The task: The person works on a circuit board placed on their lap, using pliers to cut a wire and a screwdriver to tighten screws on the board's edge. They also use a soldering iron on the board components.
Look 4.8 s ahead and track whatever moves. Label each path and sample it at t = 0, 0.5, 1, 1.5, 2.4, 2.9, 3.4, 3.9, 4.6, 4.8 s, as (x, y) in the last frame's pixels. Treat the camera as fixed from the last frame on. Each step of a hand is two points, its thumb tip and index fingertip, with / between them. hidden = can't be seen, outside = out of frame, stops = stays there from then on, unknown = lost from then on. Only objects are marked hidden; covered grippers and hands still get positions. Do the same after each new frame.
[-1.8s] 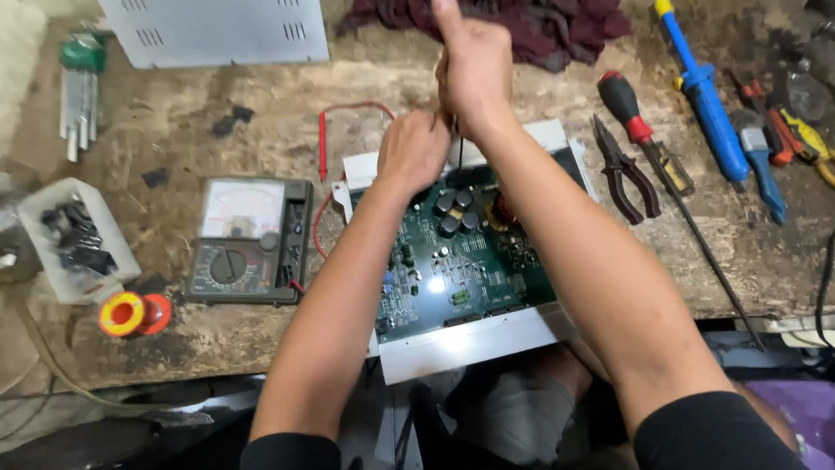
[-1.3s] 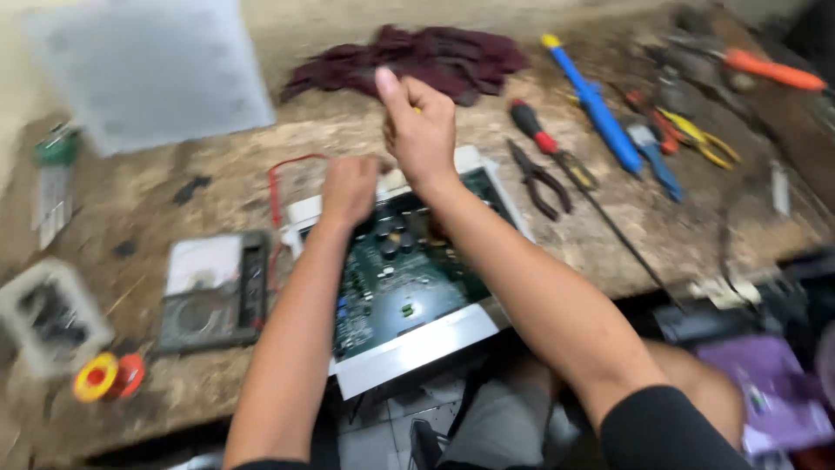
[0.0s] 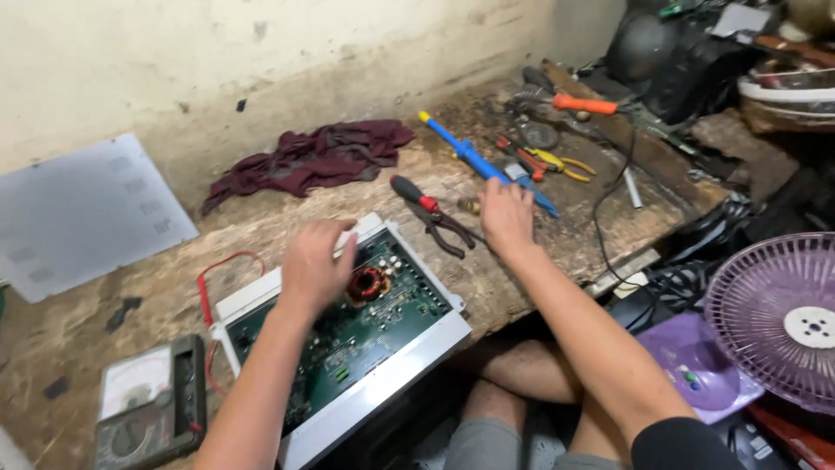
dark-handled long-nose pliers: (440, 225) (440, 225) (440, 225) (440, 225) (440, 225) (440, 225) (447, 223) (458, 235) stops
amber-handled screwdriver: (471, 206) (450, 230) (426, 256) (384, 259) (417, 236) (409, 229) stops
left hand: (357, 235)/(359, 223) (416, 273)/(408, 265) (409, 263)/(412, 234) (382, 266)/(375, 256) (395, 247)/(386, 239) (393, 234)/(384, 234) (401, 237)/(386, 236) stops
right hand: (478, 199)/(489, 195) (471, 278)/(490, 272) (459, 249)/(442, 240) (430, 253)/(437, 209) (435, 246)/(434, 218) (435, 246)/(434, 219) (446, 239)/(446, 208) (438, 231)/(431, 227) (440, 229)/(437, 222) (445, 224)/(441, 217)

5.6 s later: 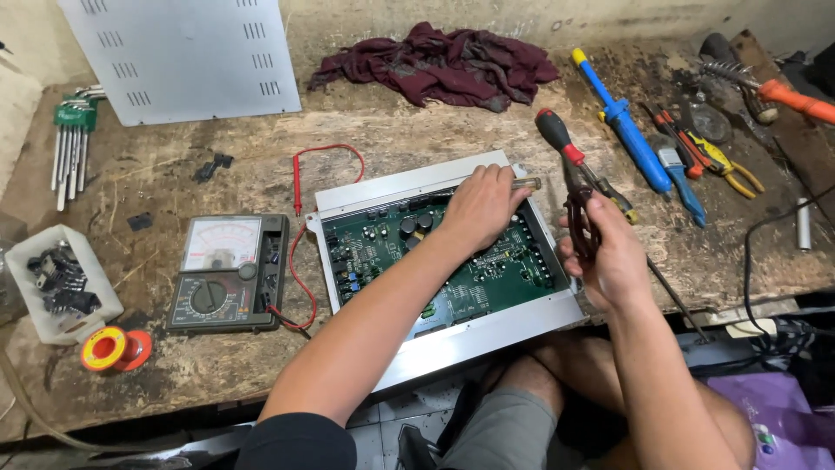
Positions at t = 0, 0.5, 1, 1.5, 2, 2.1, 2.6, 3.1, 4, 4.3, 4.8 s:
dark-handled long-nose pliers: (579, 215) (595, 207) (592, 205) (585, 197) (554, 212) (582, 207) (591, 196) (585, 201) (591, 194) (543, 203) (578, 204)
right hand: (594, 199)/(581, 192) (591, 189)/(592, 181) (594, 184)/(591, 183) (592, 188)/(589, 183) (571, 200)/(572, 189) (587, 193)/(587, 182) (598, 186)/(590, 178) (569, 195)/(570, 185) (579, 185)/(578, 176) (560, 196)/(563, 182) (585, 192)/(581, 183)

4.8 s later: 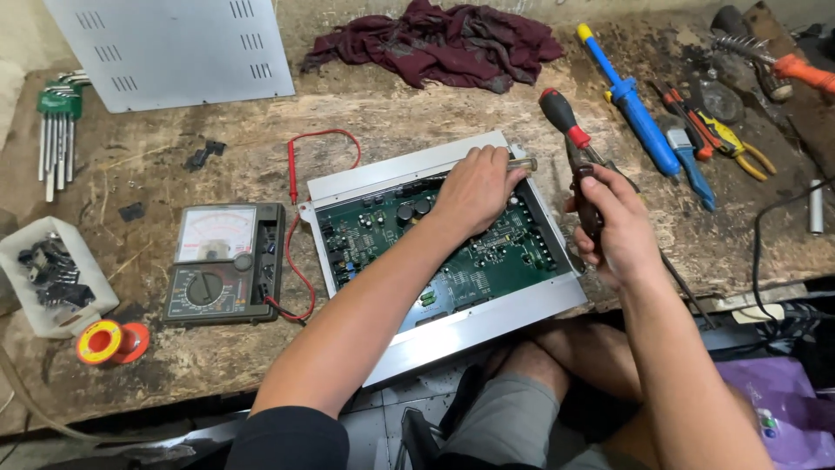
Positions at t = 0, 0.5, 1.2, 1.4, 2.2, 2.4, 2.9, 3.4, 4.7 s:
dark-handled long-nose pliers: (583, 189) (569, 191) (569, 190) (574, 194) (582, 195) (579, 190) (572, 191) (554, 200) (577, 199)
amber-handled screwdriver: (522, 164) (523, 165) (523, 164) (524, 165) (525, 168) (523, 164) (522, 162) (519, 162) (494, 93)
left hand: (526, 174)/(503, 168) (527, 175)/(504, 169) (528, 176)/(504, 170) (526, 176)/(503, 170) (527, 175)/(505, 168) (526, 174)/(504, 167) (525, 171)/(505, 166) (524, 171)/(502, 166) (503, 111)/(496, 101)
right hand: (590, 177)/(586, 168) (577, 184)/(572, 175) (575, 184)/(570, 176) (580, 182)/(583, 167) (586, 183)/(578, 169) (590, 184)/(581, 169) (577, 183)/(577, 168) (568, 187)/(565, 174) (580, 198)/(586, 172)

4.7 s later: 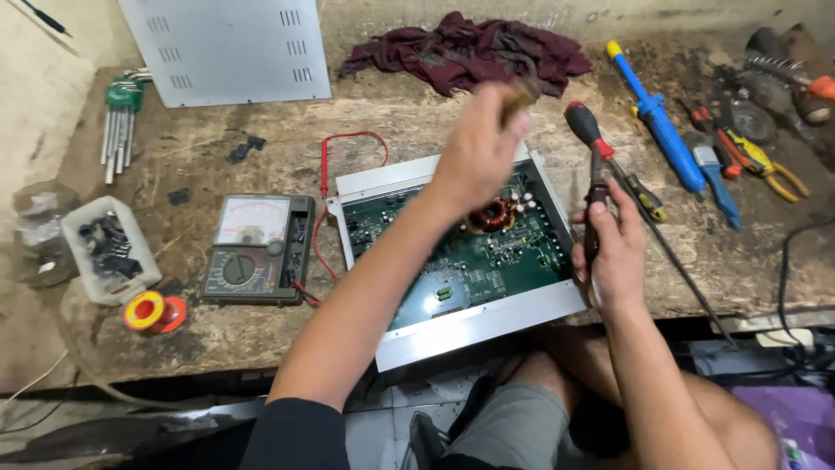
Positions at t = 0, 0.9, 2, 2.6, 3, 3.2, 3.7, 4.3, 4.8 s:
dark-handled long-nose pliers: (595, 206) (587, 197) (564, 188) stops
amber-handled screwdriver: (518, 99) (384, 158) (380, 157) (384, 157) stops
black and yellow screwdriver: (646, 198) (646, 198) (649, 187) (507, 190) (490, 180) (486, 177) (480, 164) (474, 157) (452, 130)
left hand: (526, 116)/(520, 107) (404, 161)/(392, 155) (399, 160)/(390, 154) stops
right hand: (598, 204)/(606, 180) (581, 228)/(602, 194) (652, 196)/(665, 192) (512, 203)/(516, 183) (484, 189)/(490, 176) (481, 187)/(484, 174) (474, 173)/(481, 160) (469, 167)/(475, 149) (446, 135)/(457, 134)

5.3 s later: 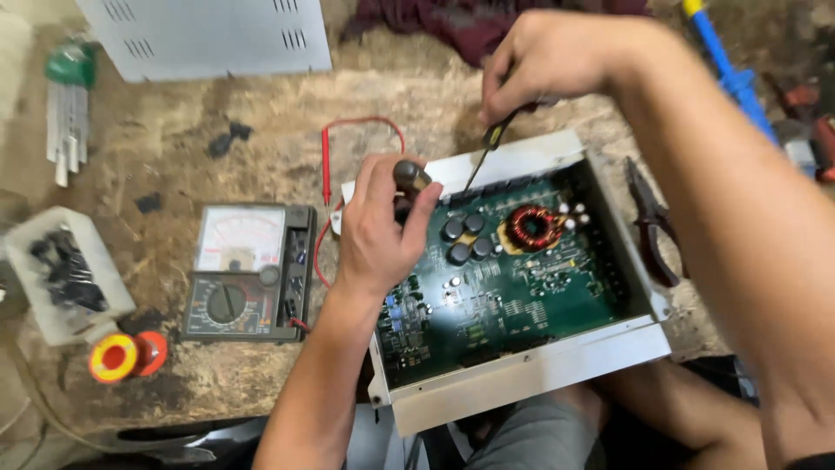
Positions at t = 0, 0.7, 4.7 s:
amber-handled screwdriver: (411, 180) (518, 134) (596, 190)
black and yellow screwdriver: (500, 127) hidden (547, 148)
left hand: (437, 187)/(421, 165) (543, 151)/(524, 132) (539, 181)/(541, 159)
right hand: (492, 115)/(492, 119) (511, 3)/(468, 58) (648, 168)/(598, 156)

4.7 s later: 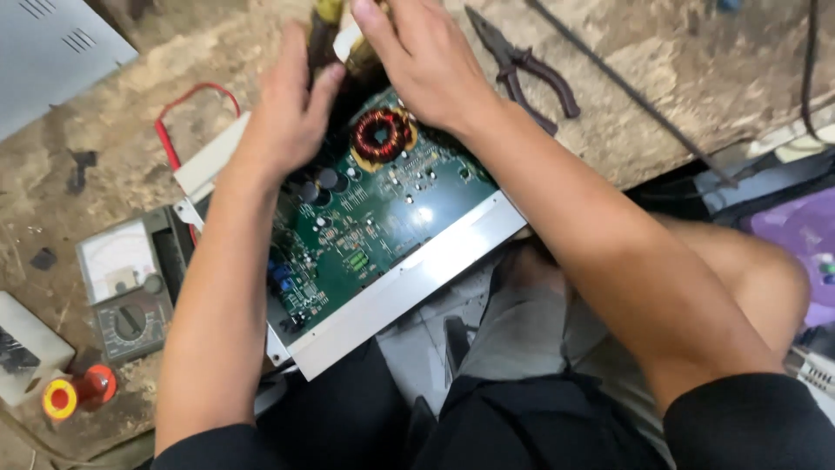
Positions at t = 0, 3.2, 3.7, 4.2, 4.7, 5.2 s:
dark-handled long-nose pliers: (519, 72) hidden (416, 25) (425, 15) (422, 3) outside
amber-handled screwdriver: (364, 55) hidden (373, 46) (381, 47) (377, 46) (385, 35)
black and yellow screwdriver: (324, 29) hidden (332, 37) (334, 28) (332, 18) (333, 13)

